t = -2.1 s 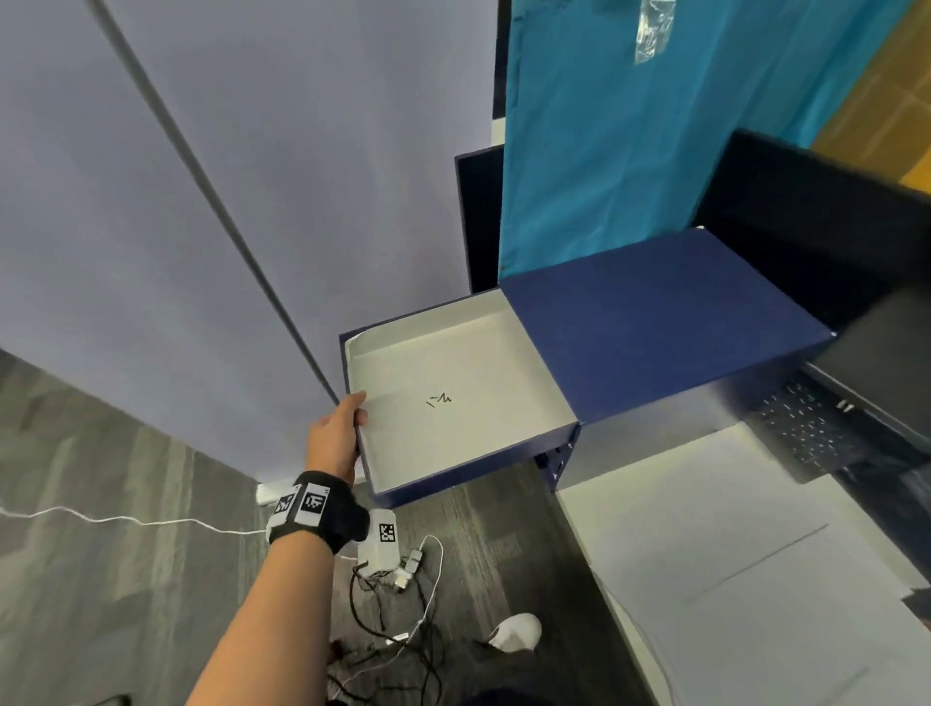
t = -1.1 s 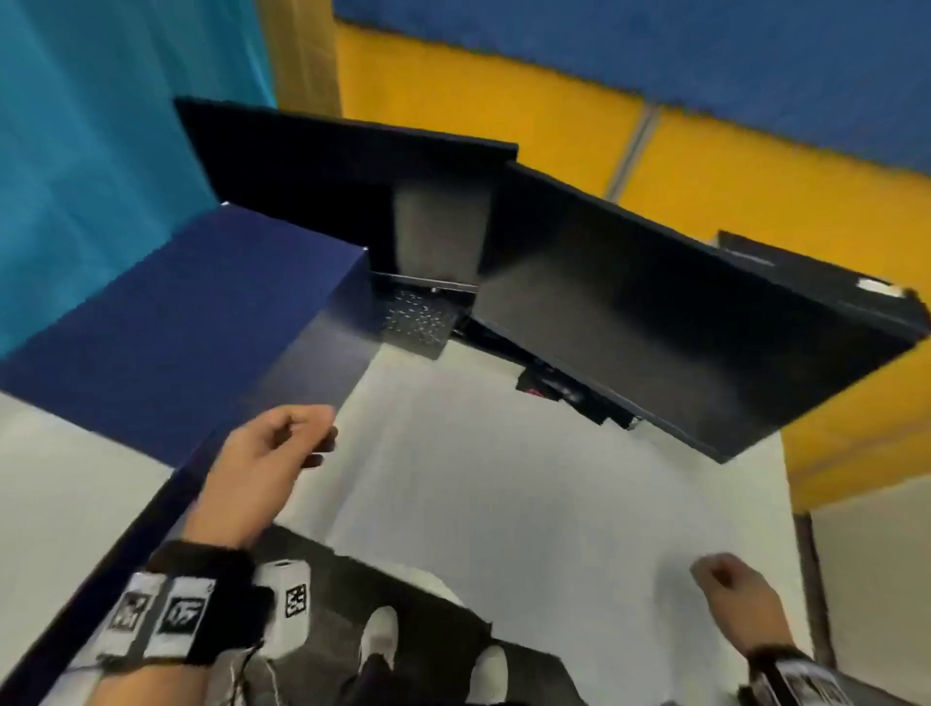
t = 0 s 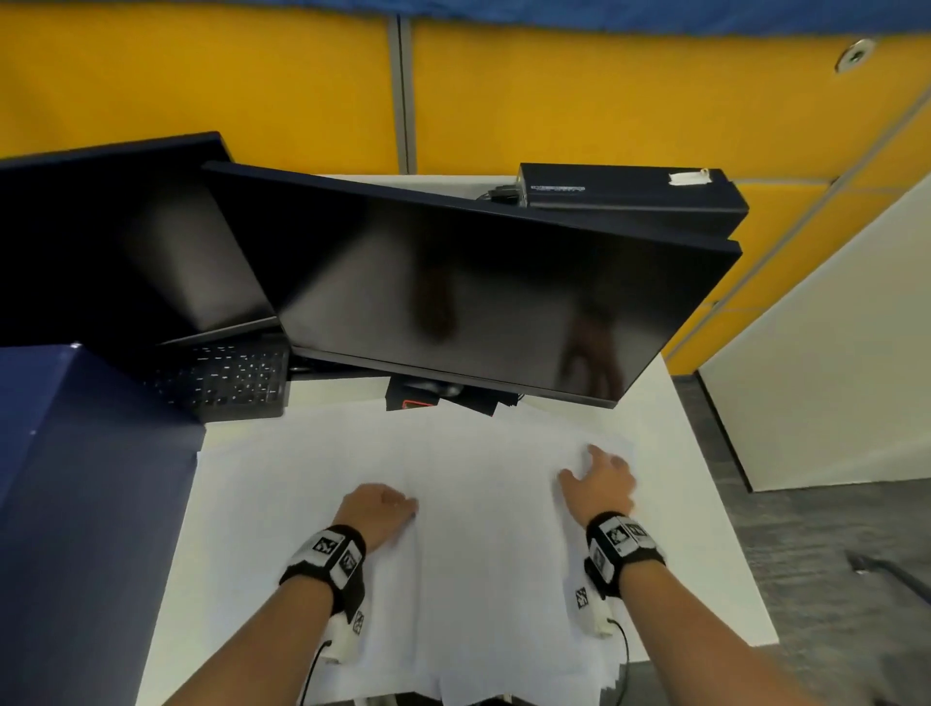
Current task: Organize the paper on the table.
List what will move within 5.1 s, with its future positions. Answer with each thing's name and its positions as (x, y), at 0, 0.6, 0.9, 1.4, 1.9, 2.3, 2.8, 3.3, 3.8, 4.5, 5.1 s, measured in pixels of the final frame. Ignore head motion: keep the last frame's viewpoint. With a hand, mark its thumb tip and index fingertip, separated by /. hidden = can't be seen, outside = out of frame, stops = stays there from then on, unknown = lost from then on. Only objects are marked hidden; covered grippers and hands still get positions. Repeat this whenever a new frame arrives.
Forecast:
stack of white paper sheets: (465, 550) (447, 549) (448, 554) (443, 543) (421, 543) (415, 541) (411, 549) (406, 544) (390, 546) (398, 562) (397, 568)
left hand: (419, 501)/(408, 519) (405, 528)/(377, 559) (404, 554)/(387, 578) (397, 481)/(393, 479) (374, 502)/(360, 497) (304, 493)/(269, 497) (325, 576)/(296, 582) (336, 497)/(339, 519) (252, 516)/(209, 516) (305, 551)/(293, 563) (312, 551)/(315, 584)
right hand: (562, 473)/(592, 452) (556, 505)/(583, 498) (548, 540)/(574, 529) (536, 461)/(545, 463) (511, 504)/(527, 513) (530, 485)/(534, 492) (513, 530)/(530, 525) (508, 478)/(521, 482) (524, 480)/(542, 475) (483, 543)/(500, 552) (496, 544)/(505, 566)

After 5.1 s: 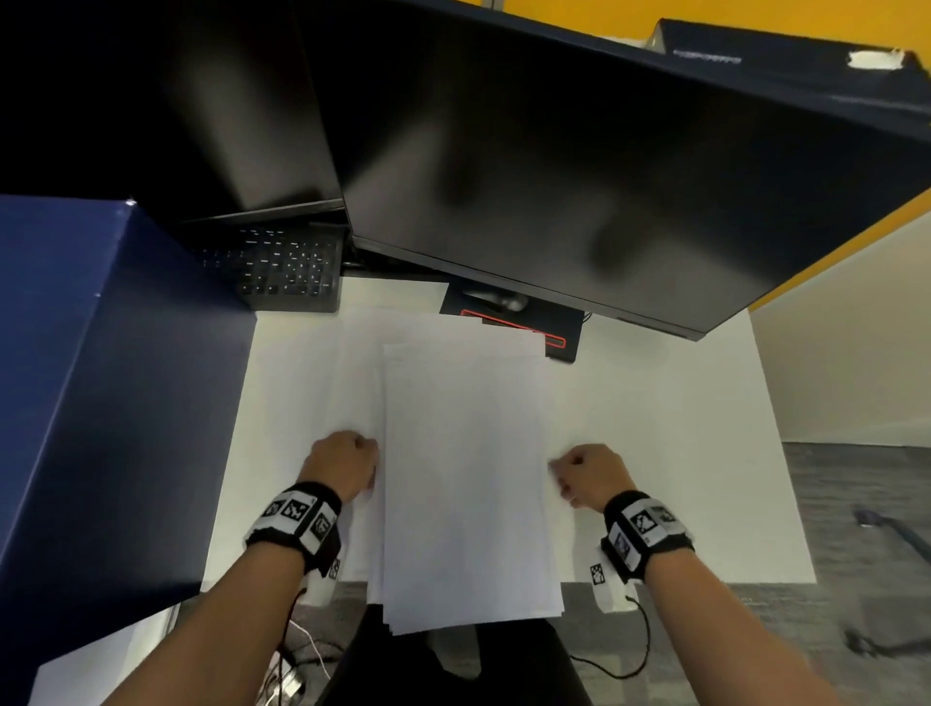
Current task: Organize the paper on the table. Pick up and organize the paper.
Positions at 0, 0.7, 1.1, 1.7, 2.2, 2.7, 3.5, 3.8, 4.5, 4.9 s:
stack of white paper sheets: (454, 473) (444, 459) (445, 463) (440, 460) (445, 459) (428, 464) (404, 460) (406, 461) (407, 469) (404, 469)
left hand: (369, 447)/(372, 478) (330, 402)/(303, 402) (350, 417)/(347, 436) (358, 400)/(356, 420) (323, 397)/(278, 400) (325, 423)/(310, 440) (290, 385)/(309, 381) (305, 386)/(318, 389) (319, 456)/(290, 457) (374, 447)/(344, 444)
right hand: (552, 463)/(558, 483) (552, 396)/(569, 390) (530, 411)/(545, 407) (526, 388)/(543, 392) (526, 376)/(548, 373) (508, 400)/(526, 396) (481, 365)/(480, 360) (479, 376)/(472, 379) (476, 432)/(505, 424) (425, 440)/(464, 419)

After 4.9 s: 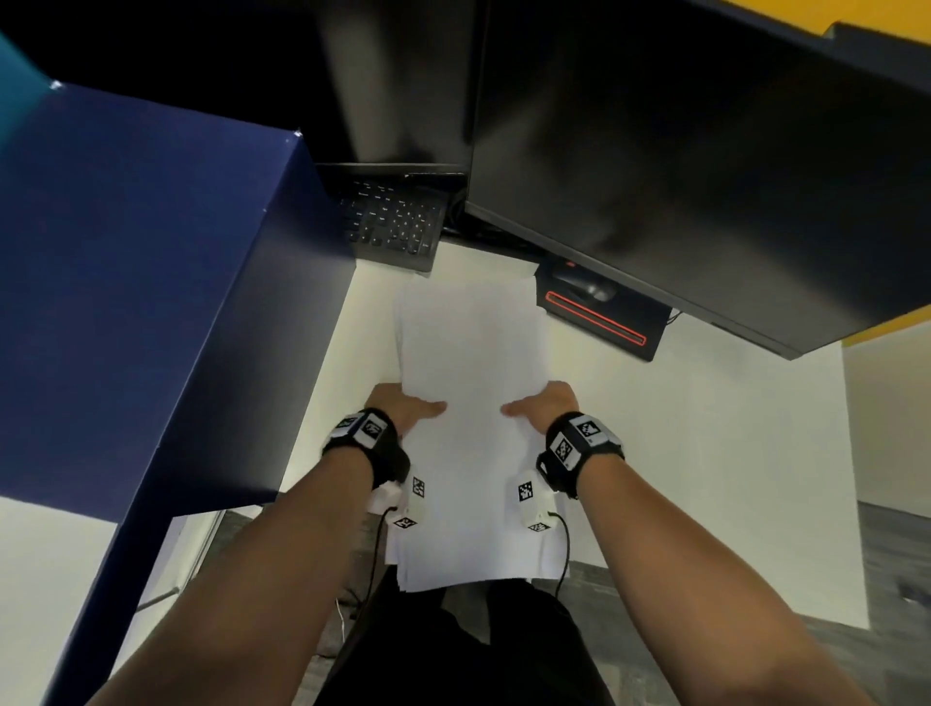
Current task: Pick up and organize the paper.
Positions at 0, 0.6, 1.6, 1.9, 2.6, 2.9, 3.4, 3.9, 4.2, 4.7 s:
stack of white paper sheets: (473, 429) (510, 330) (574, 304) (561, 325) (579, 321) (578, 319) (587, 293) (581, 317) (588, 308) (565, 321)
left hand: (451, 402)/(419, 395) (445, 361)/(444, 335) (504, 310)/(492, 254) (511, 307)/(501, 265) (543, 284)/(505, 246) (525, 190)/(509, 222) (519, 277)/(514, 246) (533, 298)/(513, 269) (537, 256)/(551, 211) (477, 268)/(466, 231)
right hand: (498, 406)/(534, 395) (564, 381)/(573, 377) (640, 336)/(672, 302) (618, 339)/(646, 298) (629, 337)/(651, 303) (630, 326)/(644, 298) (643, 309)/(672, 281) (624, 333)/(648, 298) (629, 318)/(637, 306) (718, 350)/(713, 322)

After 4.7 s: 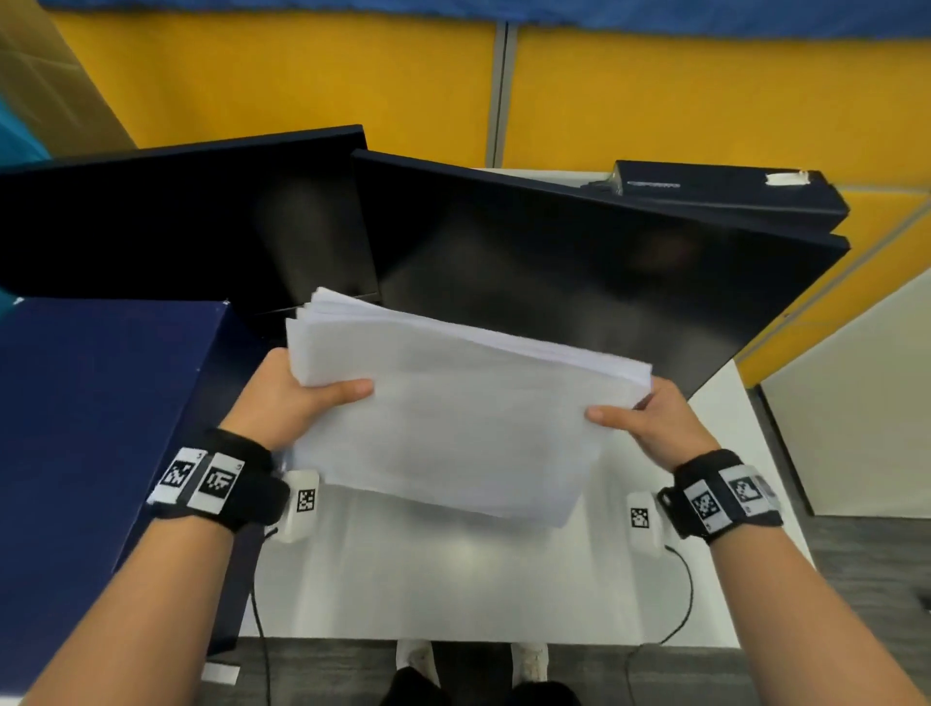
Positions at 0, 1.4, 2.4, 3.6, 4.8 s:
stack of white paper sheets: (458, 415) (494, 431) (495, 433) (490, 434) (507, 410)
left hand: (374, 388)/(362, 359) (409, 437)/(402, 426) (407, 453)/(391, 405) (395, 397)/(393, 400) (441, 403)/(437, 416)
right hand: (586, 414)/(585, 390) (574, 444)/(583, 437) (591, 419)/(591, 407) (584, 414)/(585, 411) (558, 409)/(555, 399)

